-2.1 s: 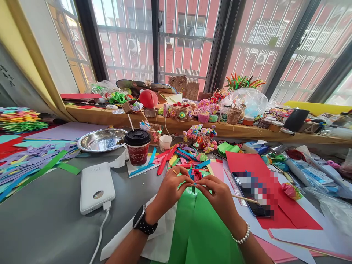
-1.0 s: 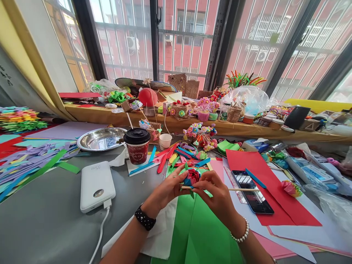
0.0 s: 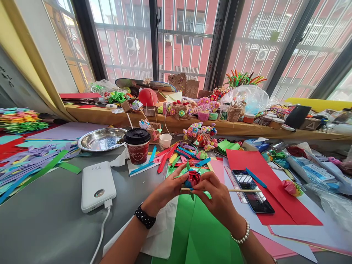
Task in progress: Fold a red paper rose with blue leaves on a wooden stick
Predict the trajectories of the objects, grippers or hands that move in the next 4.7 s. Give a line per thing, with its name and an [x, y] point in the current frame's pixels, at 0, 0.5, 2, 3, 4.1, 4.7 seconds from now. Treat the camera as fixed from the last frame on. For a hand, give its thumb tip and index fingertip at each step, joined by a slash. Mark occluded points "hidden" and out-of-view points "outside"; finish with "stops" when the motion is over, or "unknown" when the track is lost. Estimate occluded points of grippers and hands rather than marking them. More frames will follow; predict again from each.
red and blue paper rose with green leaves: [192, 180] [192, 179] [197, 182] [194, 189] stops
thin wooden stick: [220, 190] [216, 185] [215, 192] [208, 190] [210, 194] [218, 200]
left hand: [189, 173]/[188, 162] [185, 173]/[187, 157] [196, 194]/[199, 168] [193, 204]/[197, 177] [191, 199]/[196, 176] [192, 199]/[195, 179]
right hand: [196, 190]/[195, 189] [200, 190]/[203, 168] [201, 190]/[201, 174] [194, 206]/[195, 180] [199, 195]/[195, 174] [202, 194]/[197, 178]

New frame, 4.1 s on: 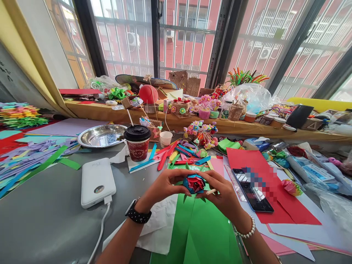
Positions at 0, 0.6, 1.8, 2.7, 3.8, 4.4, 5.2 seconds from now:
red and blue paper rose with green leaves: [194, 184] [195, 186] [195, 181] [194, 169] [196, 182] [198, 195] [195, 195]
thin wooden stick: [210, 192] [218, 197] [222, 188] [225, 191] [214, 186] [215, 187] [212, 188]
left hand: [191, 196]/[197, 174] [192, 197]/[195, 177] [191, 193]/[196, 171] [171, 172]/[190, 161] [194, 180]/[199, 181] [194, 178]/[196, 186] [197, 183]/[193, 182]
right hand: [199, 193]/[196, 172] [202, 191]/[198, 176] [201, 191]/[204, 171] [209, 180]/[207, 179] [201, 184]/[197, 175] [202, 184]/[202, 186] [201, 183]/[199, 183]

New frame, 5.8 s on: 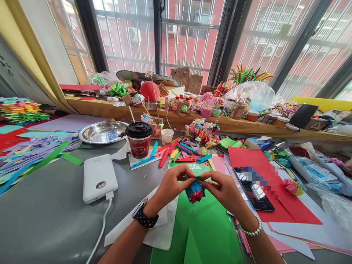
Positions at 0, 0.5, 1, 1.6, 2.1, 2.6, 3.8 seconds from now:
red and blue paper rose with green leaves: [195, 191] [196, 192] [198, 187] [197, 187] [199, 183] [195, 175] [194, 177]
thin wooden stick: [212, 183] [209, 183] [215, 181] [212, 179] [213, 177] [216, 181] [218, 179]
left hand: [197, 179]/[194, 179] [195, 183]/[195, 182] [198, 181]/[196, 172] [202, 194]/[202, 179] [201, 195]/[197, 163] [197, 179]/[193, 160] [190, 175]/[193, 163]
right hand: [203, 183]/[199, 181] [203, 184]/[200, 185] [205, 180]/[203, 179] [205, 179]/[199, 176] [208, 179]/[203, 175] [211, 181]/[200, 168] [212, 178]/[202, 168]

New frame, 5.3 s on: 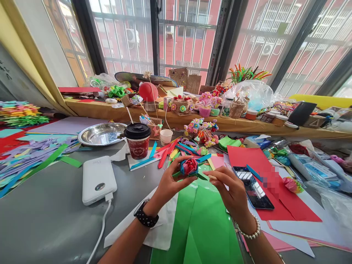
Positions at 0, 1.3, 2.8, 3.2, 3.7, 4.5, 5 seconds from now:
red and blue paper rose with green leaves: [189, 168] [192, 172] [194, 170] [193, 179] [194, 181] [195, 182] [195, 179]
thin wooden stick: [217, 180] [221, 185] [225, 183] [227, 183] stops
left hand: [197, 178]/[191, 159] [198, 185]/[195, 164] [198, 185]/[191, 157] [196, 179]/[195, 179] [196, 179]/[197, 181] stops
right hand: [213, 181]/[204, 174] [201, 183]/[196, 185] [202, 180]/[197, 177] [200, 179]/[196, 177] [200, 178]/[196, 180] [199, 178]/[201, 184] [199, 178]/[202, 183]

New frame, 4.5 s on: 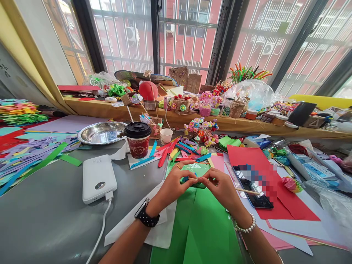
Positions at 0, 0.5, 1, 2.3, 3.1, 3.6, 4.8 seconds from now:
red and blue paper rose with green leaves: [195, 181] [195, 178] [194, 176] [194, 172] [195, 172] [195, 172] [192, 169]
thin wooden stick: [227, 187] [228, 185] [228, 189] [225, 182] [220, 180] [219, 181] [222, 181]
left hand: [197, 180]/[197, 183] [196, 180]/[198, 181] [194, 179]/[198, 182] [180, 158]/[189, 166] [193, 172]/[197, 163] [193, 172]/[197, 164] [193, 171]/[195, 160]
right hand: [199, 177]/[201, 183] [199, 177]/[202, 182] [197, 179]/[199, 182] [202, 177]/[202, 179] [201, 179]/[202, 181] [200, 180]/[202, 181] [198, 187]/[199, 179]

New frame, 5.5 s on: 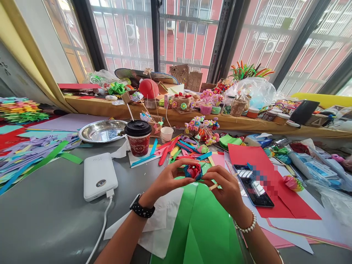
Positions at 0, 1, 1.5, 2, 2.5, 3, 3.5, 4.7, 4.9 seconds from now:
red and blue paper rose with green leaves: [193, 172] [190, 167] [191, 170] [195, 177] [194, 183] [194, 186] [198, 192] [194, 168] [194, 168]
thin wooden stick: [215, 186] [218, 187] [215, 185] [214, 179] [213, 184] [211, 182] [214, 185] [200, 198] [197, 203]
left hand: [195, 181]/[200, 166] [194, 177]/[193, 158] [194, 170]/[189, 157] [199, 180]/[201, 176] [195, 176]/[196, 178] [196, 178]/[197, 179] [197, 182]/[196, 182] unknown
right hand: [206, 179]/[202, 181] [205, 180]/[203, 178] [204, 177]/[207, 185] [205, 174]/[207, 182] [204, 181]/[196, 175] [204, 181]/[198, 180] [204, 183]/[199, 182] [187, 194]/[179, 191] [179, 213]/[167, 206]

